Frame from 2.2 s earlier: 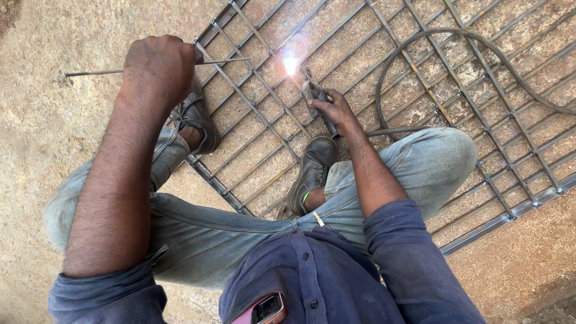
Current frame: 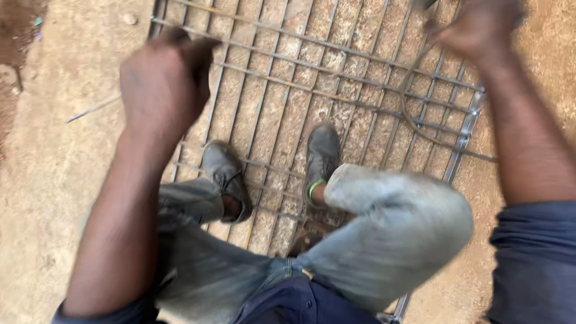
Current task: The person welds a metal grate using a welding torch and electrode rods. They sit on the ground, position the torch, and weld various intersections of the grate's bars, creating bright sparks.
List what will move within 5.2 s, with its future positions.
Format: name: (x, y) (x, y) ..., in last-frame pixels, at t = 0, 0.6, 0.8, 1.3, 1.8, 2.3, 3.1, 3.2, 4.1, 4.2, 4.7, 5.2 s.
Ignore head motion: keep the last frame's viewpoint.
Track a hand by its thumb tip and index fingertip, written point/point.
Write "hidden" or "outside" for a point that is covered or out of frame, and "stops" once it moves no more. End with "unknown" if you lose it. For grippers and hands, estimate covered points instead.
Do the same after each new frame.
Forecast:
welding electrode holder with black handle and cable: (428, 5) (351, 67) (348, 67) (343, 65) (338, 62) (337, 63) (337, 63) (336, 63) (331, 73) (330, 81) (328, 89) (328, 88)
single thin welding electrode rod: (144, 88) (142, 70) (157, 66) (144, 73) (165, 73) (170, 72) (174, 73) (172, 73) (167, 73) (165, 76) (163, 78) (164, 80)
left hand: (207, 49)/(216, 42) (163, 55)/(176, 48) (165, 55)/(179, 42) (155, 61)/(172, 49) (172, 67)/(184, 53) (181, 75)/(184, 51) (181, 74)/(187, 54) (180, 76)/(185, 54) (171, 68)/(183, 55) (170, 69)/(182, 61) (171, 71)/(184, 60) (178, 76)/(184, 61)
right hand: (417, 45)/(427, 3) (359, 75)/(358, 61) (353, 74)/(353, 62) (351, 75)/(343, 54) (344, 72)/(337, 50) (339, 75)/(339, 51) (341, 74)/(339, 50) (341, 73)/(338, 50) (337, 84)/(333, 62) (337, 92)/(332, 71) (334, 100)/(331, 78) (333, 97)/(330, 76)

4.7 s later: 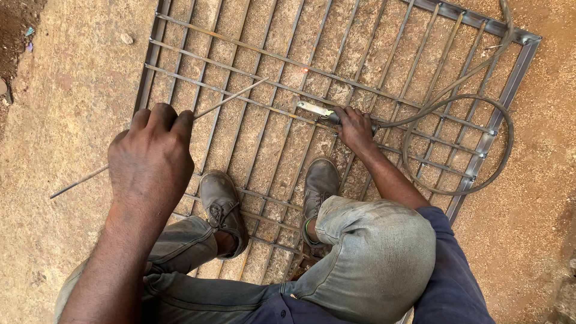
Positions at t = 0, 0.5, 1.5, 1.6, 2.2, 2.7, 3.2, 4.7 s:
welding electrode holder with black handle and cable: (334, 117) (333, 116) (333, 114) (333, 114) (331, 121) (326, 139) (324, 135) (324, 134)
left hand: (169, 130)/(184, 116) (176, 135)/(184, 118) (173, 132)/(181, 116) (174, 132)/(182, 116) (169, 135)/(182, 121) (168, 135)/(180, 125) (174, 142)/(183, 123) (174, 141)/(181, 126)
right hand: (339, 128)/(337, 106) (338, 125)/(336, 104) (338, 126)/(337, 102) (338, 126)/(338, 102) (335, 132)/(331, 114) (335, 151)/(330, 131) (331, 145)/(327, 127) (333, 144)/(328, 125)

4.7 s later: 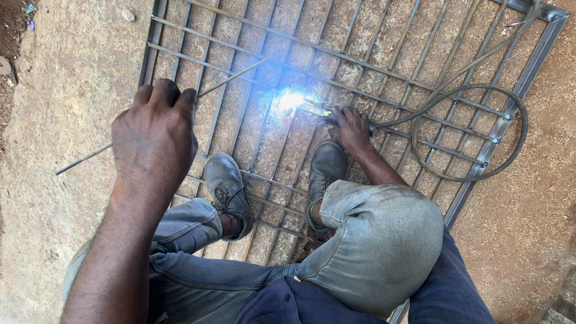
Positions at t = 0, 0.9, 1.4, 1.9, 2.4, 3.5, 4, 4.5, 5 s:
welding electrode holder with black handle and cable: (331, 116) (497, 68) (523, 79) (565, 97) (351, 122) (303, 134) (296, 137) (300, 133) (299, 123)
single thin welding electrode rod: (164, 115) (179, 59) (75, 82) hidden hidden (129, 111) (81, 95) (103, 94) (120, 85)
left hand: (178, 114)/(184, 99) (176, 64)/(172, 56) (93, 77)/(92, 62) (77, 94)/(65, 79) (172, 66)/(177, 56) (162, 96)/(156, 89) (141, 85)/(130, 77) (156, 83)/(148, 76) (168, 89)/(161, 69)
right hand: (340, 126)/(335, 107) (529, 31)/(563, 21) unknown

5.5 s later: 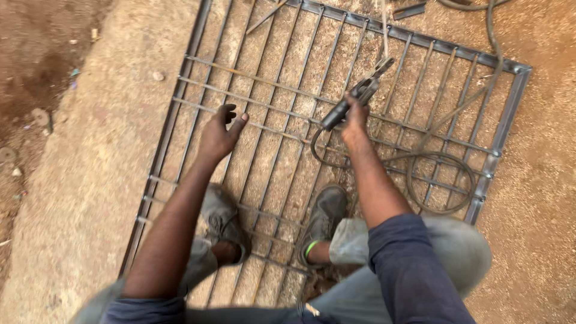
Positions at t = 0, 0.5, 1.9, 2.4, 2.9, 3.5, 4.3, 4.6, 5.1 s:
welding electrode holder with black handle and cable: (358, 95) (365, 72) (359, 72) stops
single thin welding electrode rod: (384, 25) (368, 23) outside stops
bunch of welding electrode rods: hidden hidden hidden hidden outside (239, 76) (201, 81) (231, 109) (232, 84)
left hand: (247, 115)/(232, 106) (300, 87)/(270, 64) (315, 89)/(287, 58) (316, 87)/(286, 56) (313, 67)/(284, 44) (213, 64)/(227, 49) (215, 100)/(229, 95) (239, 115)/(256, 113) (224, 116)/(230, 130)
right hand: (347, 97)/(350, 98) (361, 78)/(360, 82) unknown

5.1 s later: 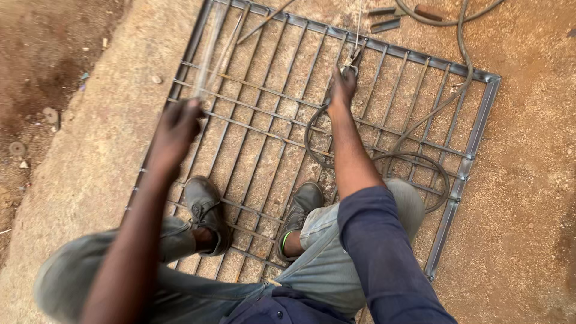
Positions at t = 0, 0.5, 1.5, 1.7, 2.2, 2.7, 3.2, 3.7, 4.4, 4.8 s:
welding electrode holder with black handle and cable: (348, 70) (348, 70) (360, 50) (378, 51) (337, 60) (290, 70) (242, 91) (230, 102) (236, 109) (236, 111)
single thin welding electrode rod: (359, 20) (359, 20) hidden hidden hidden hidden (185, 67) (187, 84) stops
bunch of welding electrode rods: (205, 76) (134, 131) (83, 136) (49, 171) (43, 178) (37, 184) (62, 171) (42, 197) (67, 190) (64, 190)
left hand: (198, 104)/(204, 118) (148, 130)/(141, 135) (108, 101)/(105, 106) (100, 115)/(94, 126) unknown
right hand: (334, 63)/(349, 66) (342, 76)/(347, 79) (390, 47)/(364, 31) (410, 32)/(388, 20) (470, 41)/(435, 40) (308, 30)/(287, 46) (238, 114)/(249, 74) (233, 126)/(243, 95) (241, 134)/(246, 98) (240, 135)/(246, 98)

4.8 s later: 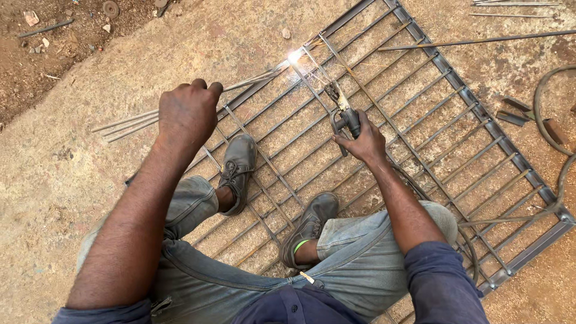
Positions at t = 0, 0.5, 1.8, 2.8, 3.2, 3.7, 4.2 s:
welding electrode holder with black handle and cable: (346, 115) (345, 113) (344, 114) (344, 113) (344, 113) (343, 113) (354, 103)
single thin welding electrode rod: (315, 65) (307, 72) (310, 76) (308, 74) (308, 72) (306, 73) (320, 59)
right hand: (336, 138)/(360, 109) (335, 139)/(360, 109) (334, 140)/(356, 110) (334, 139)/(359, 110) (333, 138)/(356, 108) (334, 138)/(356, 109) (340, 127)/(369, 98)

